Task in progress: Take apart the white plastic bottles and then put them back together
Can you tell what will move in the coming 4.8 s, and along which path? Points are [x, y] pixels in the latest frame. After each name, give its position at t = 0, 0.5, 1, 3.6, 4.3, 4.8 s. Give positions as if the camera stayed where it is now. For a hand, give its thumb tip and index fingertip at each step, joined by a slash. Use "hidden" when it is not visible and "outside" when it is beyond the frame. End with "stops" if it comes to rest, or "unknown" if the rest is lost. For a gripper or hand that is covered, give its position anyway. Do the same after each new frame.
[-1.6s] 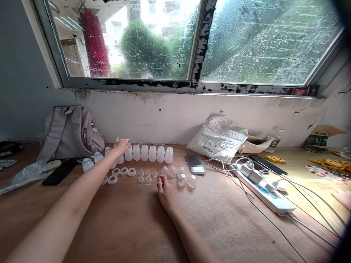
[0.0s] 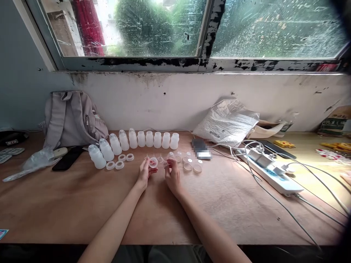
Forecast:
white plastic bottle body: [141, 139] [141, 139] [141, 139] [141, 139] [143, 139] [145, 164]
white screw ring: [153, 163] [157, 167] [161, 169] [155, 165] [164, 162] [165, 160]
clear silicone nipple: [168, 163] [162, 168] [162, 169] [158, 167] [167, 162] [168, 161]
left hand: [149, 158]/[152, 162] [155, 161]/[157, 162] [160, 165]/[164, 164] [155, 161]/[157, 165] [145, 138]/[144, 136] [142, 158]/[142, 155]
right hand: [168, 165]/[166, 161] [163, 170]/[161, 168] [163, 167]/[164, 167] [164, 165]/[163, 170] [170, 160]/[169, 164] [170, 159]/[171, 161]

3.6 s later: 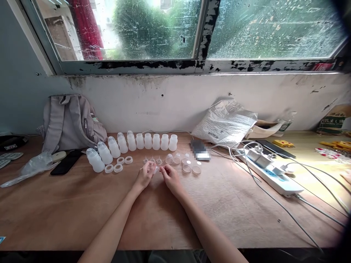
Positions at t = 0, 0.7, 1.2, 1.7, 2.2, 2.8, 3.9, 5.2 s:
white plastic bottle body: [140, 141] [141, 141] [143, 167] [156, 167] [155, 169] [156, 171] [154, 168] [156, 171]
white screw ring: [153, 167] [162, 164] [163, 162] [169, 159] [166, 162] [164, 167] [160, 161] [163, 165]
clear silicone nipple: [156, 169] [165, 164] [166, 163] [171, 162] [169, 163] [168, 164] [164, 157] [167, 162]
left hand: [153, 163]/[155, 167] [143, 140]/[142, 138] [139, 161]/[140, 157] [161, 174]/[154, 158] [156, 175]/[156, 161] [155, 177]/[157, 163] [158, 172]/[156, 162] [158, 176]/[156, 163]
right hand: [162, 167]/[161, 172] [168, 162]/[167, 165] [169, 161]/[170, 162] [174, 159]/[173, 162] [173, 159]/[172, 159] [170, 159]/[172, 165] [165, 165]/[165, 159] [184, 163]/[186, 156]

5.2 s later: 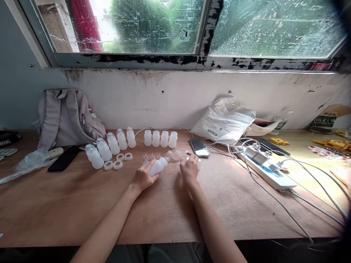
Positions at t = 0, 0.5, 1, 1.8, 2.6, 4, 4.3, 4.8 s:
white plastic bottle body: [156, 168] [156, 170] [156, 168] [156, 169] [151, 172] [154, 168] [155, 171] [144, 144]
white screw ring: [163, 162] [163, 164] [163, 163] [163, 163] [159, 168] [154, 160] [154, 162] [143, 135]
clear plastic bottle cap: [185, 162] [179, 156] [169, 158] [166, 160] [162, 166] [154, 157] [154, 158] [142, 131]
left hand: [158, 173]/[157, 160] [158, 174]/[158, 161] [157, 174]/[157, 160] [157, 173]/[157, 160] [153, 176]/[154, 163] [161, 174]/[153, 159] [158, 163]/[150, 150] [146, 134]/[144, 127]
right hand: [184, 160]/[186, 153] [182, 153]/[184, 152] [174, 156]/[172, 153] [172, 158]/[169, 153] [167, 165]/[164, 160] [175, 157]/[172, 153] stops

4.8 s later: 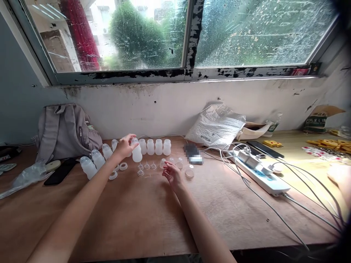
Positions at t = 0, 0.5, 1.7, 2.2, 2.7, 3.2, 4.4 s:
white plastic bottle body: [137, 153] [135, 149] [130, 149] stops
white screw ring: [123, 166] [123, 166] [123, 168] [133, 169] [143, 173] [146, 173] [149, 177]
clear silicone nipple: [140, 172] [140, 172] [140, 172] [144, 173] [148, 173] [148, 173] [152, 177]
left hand: [138, 143]/[137, 137] [136, 140]/[135, 137] [133, 172]/[132, 165] [130, 167]/[134, 165] [140, 170]/[144, 168] [142, 171]/[147, 167] [147, 184]/[151, 171]
right hand: [168, 165]/[167, 162] [166, 165]/[165, 164] [147, 181]/[144, 172] [143, 180]/[141, 173] [146, 176]/[146, 175] [148, 173]/[149, 168] [151, 175]/[152, 175]

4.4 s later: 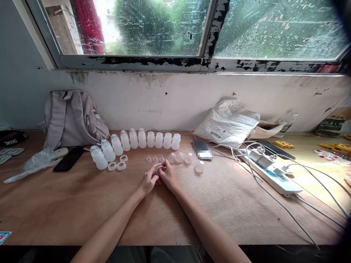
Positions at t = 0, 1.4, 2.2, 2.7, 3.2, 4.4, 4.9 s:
white plastic bottle body: [151, 140] [151, 140] [151, 139] [149, 153] [157, 165] [157, 166] [158, 169]
white screw ring: [160, 170] [152, 170] [160, 161] [162, 160] [165, 158] [165, 163] [167, 166]
clear silicone nipple: [161, 169] [155, 169] [162, 163] [163, 162] [167, 161] [169, 162] [170, 165]
left hand: [158, 176]/[162, 164] [151, 164]/[153, 169] [153, 138]/[152, 134] [150, 154]/[150, 152] [164, 169]/[156, 157] [159, 171]/[159, 160] [160, 173]/[161, 162]
right hand: [161, 168]/[162, 168] [157, 169]/[157, 172] [166, 164]/[166, 167] [167, 163]/[167, 164] [169, 161]/[169, 163] [172, 160]/[172, 161] [173, 159]/[178, 168]

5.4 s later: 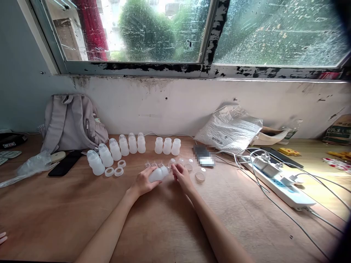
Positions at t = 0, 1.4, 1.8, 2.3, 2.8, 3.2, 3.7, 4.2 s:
white plastic bottle body: [156, 175] [163, 184] [154, 170] [154, 172] [155, 173] [157, 178] [158, 184] [157, 185]
white screw ring: [165, 171] [169, 170] [159, 163] [161, 167] [164, 169] [167, 175] [169, 185] [169, 185]
clear silicone nipple: [169, 169] [171, 166] [162, 158] [166, 164] [168, 166] hidden hidden hidden
clear plastic bottle cap: [172, 163] [172, 163] [172, 163] [175, 163] [170, 166] [173, 173] [175, 186] [174, 184]
left hand: [161, 181]/[159, 168] [168, 178]/[171, 179] [159, 173]/[156, 165] [158, 175]/[155, 165] [159, 177]/[158, 166] [161, 182]/[162, 171] [159, 175]/[160, 180] [157, 172]/[160, 180]
right hand: [173, 166]/[172, 169] [173, 168]/[167, 162] [175, 168]/[174, 157] [178, 165]/[179, 156] [173, 166]/[172, 161] [179, 162]/[174, 166] [175, 164]/[168, 174] [172, 167]/[168, 178]

